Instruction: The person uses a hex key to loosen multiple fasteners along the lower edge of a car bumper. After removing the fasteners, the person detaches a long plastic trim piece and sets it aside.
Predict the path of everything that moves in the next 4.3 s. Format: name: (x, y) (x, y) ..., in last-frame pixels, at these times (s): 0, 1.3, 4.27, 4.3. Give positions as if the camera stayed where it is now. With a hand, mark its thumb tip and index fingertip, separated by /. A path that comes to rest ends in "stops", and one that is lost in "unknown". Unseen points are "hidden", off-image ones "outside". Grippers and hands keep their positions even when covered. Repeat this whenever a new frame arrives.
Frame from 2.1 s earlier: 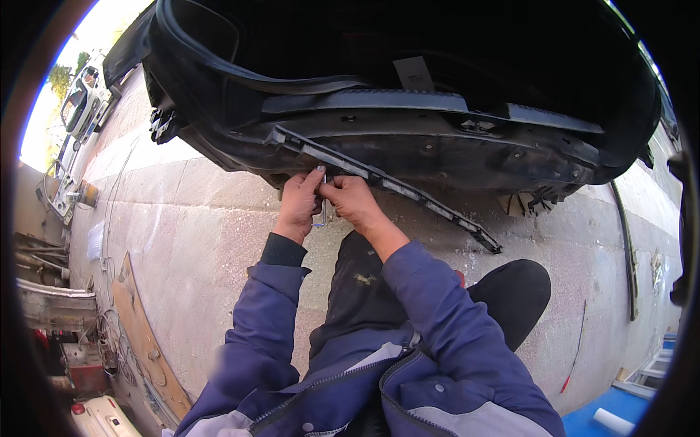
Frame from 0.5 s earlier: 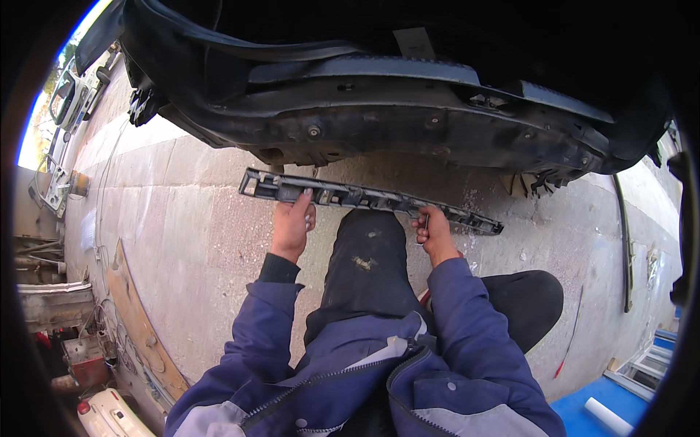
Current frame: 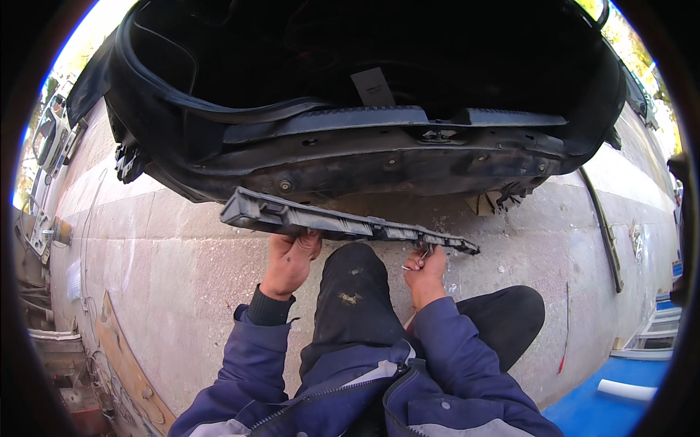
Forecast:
silver L-shaped hex key: (419, 259) (463, 135) (469, 153) (469, 151)
left hand: (306, 225)/(314, 224) (309, 93)/(329, 105) outside outside
right hand: (437, 240)/(423, 243) (483, 54)/(463, 66) (450, 85)/(455, 98) (450, 85)/(455, 98)

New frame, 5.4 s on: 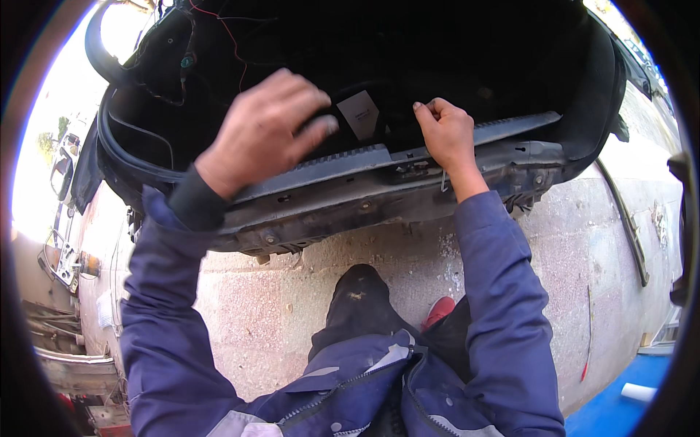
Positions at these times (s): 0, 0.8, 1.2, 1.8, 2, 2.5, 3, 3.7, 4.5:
silver L-shaped hex key: (444, 178) (526, 278) (574, 347) (567, 295) (562, 273) (539, 209) (519, 204) (538, 137) (544, 137)
left hand: (321, 119)/(317, 88) (344, 172)/(323, 158) (346, 170)/(324, 156) (343, 169)/(316, 157) (340, 169)/(313, 158) (328, 173)/(308, 157) (313, 175)/(297, 147) (307, 176)/(295, 147) (421, 295)/(411, 281)
right hand: (418, 104)/(425, 116) (502, 215)/(508, 226) (543, 293)/(540, 302) (532, 333)/(527, 343) (536, 327)/(533, 336) (574, 146)/(559, 154) (538, 140)/(532, 154) (558, 93)/(550, 104) (559, 92)/(553, 101)

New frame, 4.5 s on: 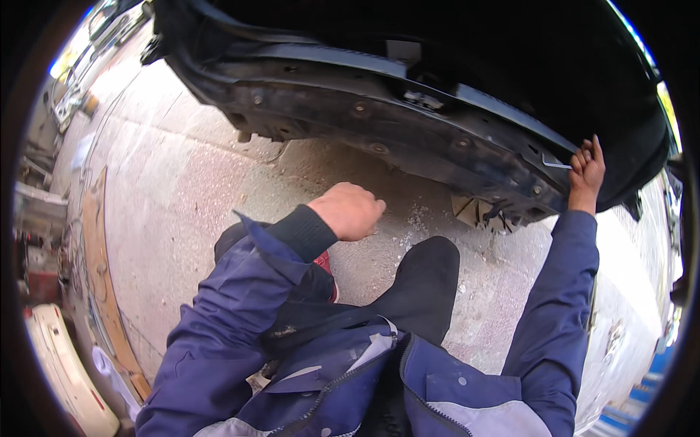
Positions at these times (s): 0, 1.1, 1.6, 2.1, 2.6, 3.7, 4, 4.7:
left hand: (369, 229)/(367, 212) (366, 231)/(365, 213) (373, 225)/(374, 210) (350, 148)/(321, 104) (345, 132)/(299, 97) (333, 118)/(295, 86) (295, 102)/(250, 89) (273, 94)/(249, 90)

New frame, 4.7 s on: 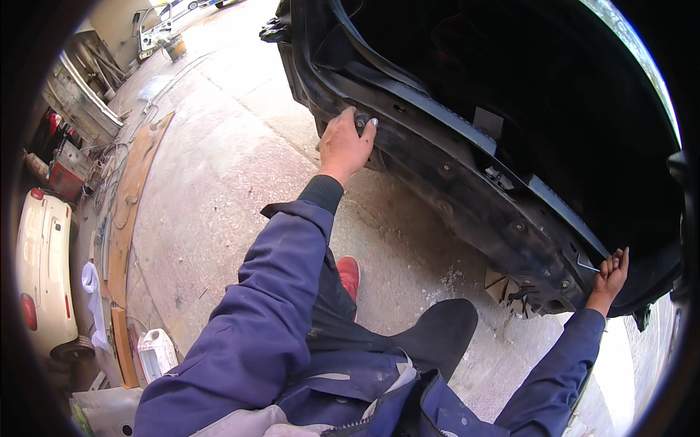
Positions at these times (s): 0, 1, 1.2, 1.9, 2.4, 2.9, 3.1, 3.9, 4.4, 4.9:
left hand: (374, 123)/(352, 110) (391, 151)/(368, 116) (401, 165)/(386, 125) (428, 207)/(438, 164) (428, 215)/(443, 177) (445, 234)/(468, 198) (456, 237)/(482, 208) (438, 214)/(456, 178) (465, 229)/(487, 198) (451, 215)/(467, 182)

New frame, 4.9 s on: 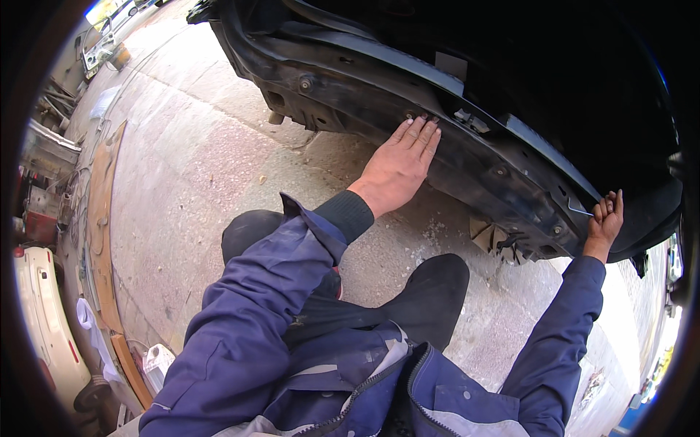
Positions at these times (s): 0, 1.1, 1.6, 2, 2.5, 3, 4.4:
left hand: (422, 168)/(435, 129) (373, 136)/(362, 91) (377, 141)/(371, 95) (386, 149)/(385, 103) (404, 166)/(414, 121) (416, 171)/(429, 129) (460, 134)/(454, 128)

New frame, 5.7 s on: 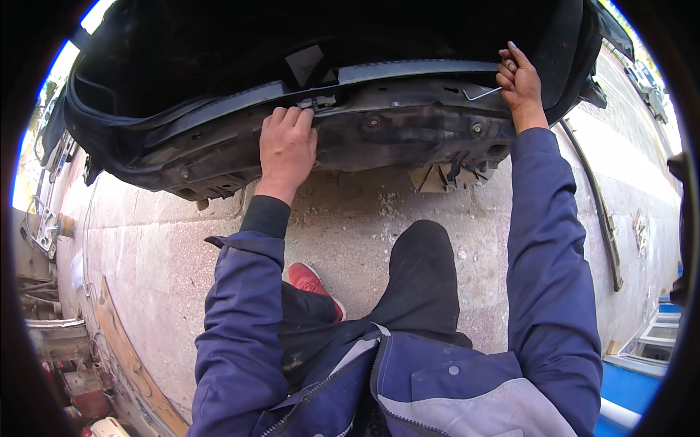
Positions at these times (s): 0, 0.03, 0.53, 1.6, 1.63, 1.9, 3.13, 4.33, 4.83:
silver L-shaped hex key: (488, 93) (488, 93) (487, 93) (366, 206) (359, 210) (345, 203) (401, 200) hidden hidden
left hand: (314, 129)/(310, 113) (313, 130)/(310, 111) (337, 164)/(346, 129) (350, 226)/(351, 185) (353, 231)/(354, 192) (335, 218)/(326, 218) (358, 240)/(342, 235) (338, 222)/(336, 216) (344, 224)/(342, 221)
right hand: (511, 43)/(500, 50) (511, 43)/(500, 50) (511, 44)/(500, 51) (409, 132)/(401, 155) (395, 139)/(387, 161) (380, 153)/(356, 152) (399, 181)/(391, 194) unknown

